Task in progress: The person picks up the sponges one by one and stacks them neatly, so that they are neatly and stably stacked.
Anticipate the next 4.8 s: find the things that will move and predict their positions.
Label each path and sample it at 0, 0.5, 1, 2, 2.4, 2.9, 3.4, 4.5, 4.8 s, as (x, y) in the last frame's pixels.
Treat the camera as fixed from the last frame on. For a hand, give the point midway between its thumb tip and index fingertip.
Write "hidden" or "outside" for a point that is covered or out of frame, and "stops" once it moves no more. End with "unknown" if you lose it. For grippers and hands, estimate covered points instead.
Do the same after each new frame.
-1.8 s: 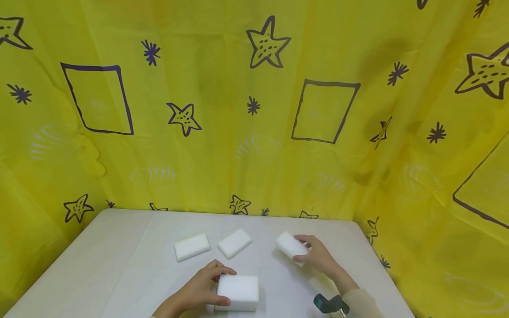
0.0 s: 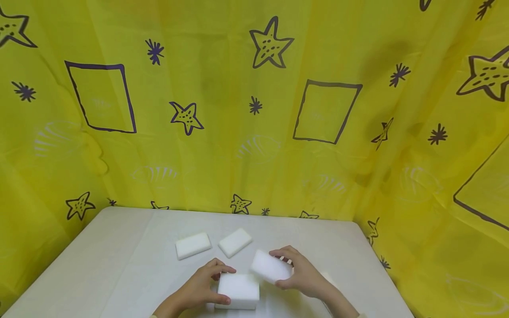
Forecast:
white rectangular sponge: (271, 268) (261, 272) (252, 276) (240, 283) stops
right hand: (275, 270) (266, 276) (258, 279) (246, 285) (245, 286) (245, 287) (245, 286) (247, 285) (250, 284)

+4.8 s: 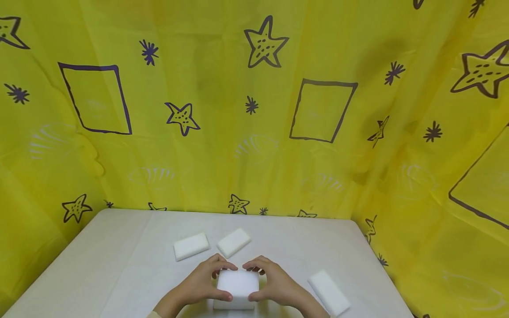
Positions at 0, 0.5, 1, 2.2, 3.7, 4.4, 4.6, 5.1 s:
white rectangular sponge: (328, 292) (328, 292) (328, 292) (328, 293) (327, 292) (326, 292) (324, 290) (319, 282)
right hand: (248, 284) (265, 276) (304, 271) (334, 293) (332, 296) (330, 295) (329, 292) (323, 283)

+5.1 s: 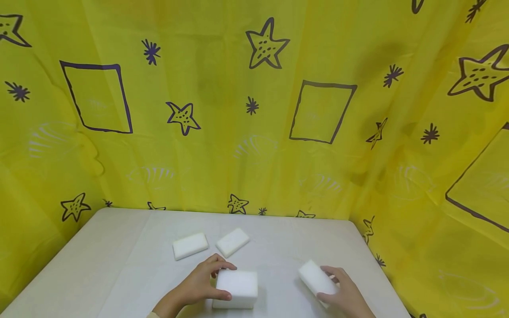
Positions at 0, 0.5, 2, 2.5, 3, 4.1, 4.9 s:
white rectangular sponge: (318, 281) (311, 273) (273, 264) (265, 264) (260, 267) (253, 270) (242, 277)
right hand: (322, 283) (315, 275) (276, 266) (269, 268) (265, 270) (259, 273) (249, 278)

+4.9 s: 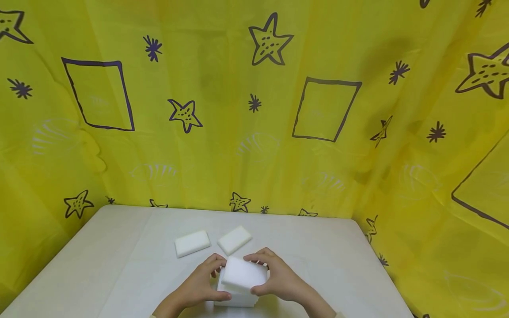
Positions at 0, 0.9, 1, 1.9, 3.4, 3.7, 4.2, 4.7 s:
left hand: (236, 283) (237, 283) (237, 283) (237, 280) (233, 241) stops

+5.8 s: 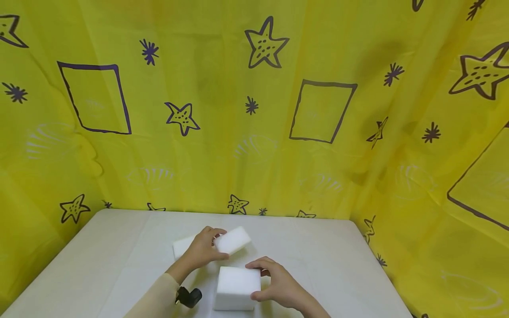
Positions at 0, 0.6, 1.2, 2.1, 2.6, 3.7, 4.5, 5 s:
white rectangular sponge: (232, 241) (229, 243) (228, 245) (232, 260) (237, 267) (240, 276) stops
left hand: (231, 246) (226, 247) (224, 249) (228, 262) (232, 269) (236, 277) stops

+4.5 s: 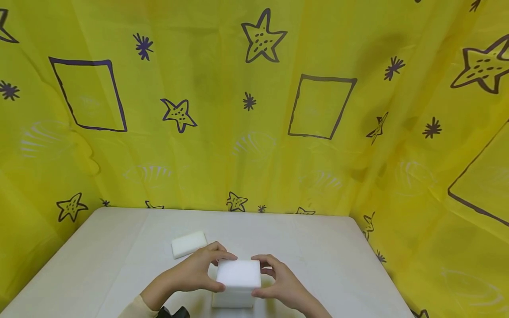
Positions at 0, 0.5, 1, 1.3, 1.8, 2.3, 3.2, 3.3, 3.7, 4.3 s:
left hand: (234, 276) (234, 277) (225, 261) (207, 243) (184, 238) (186, 243) stops

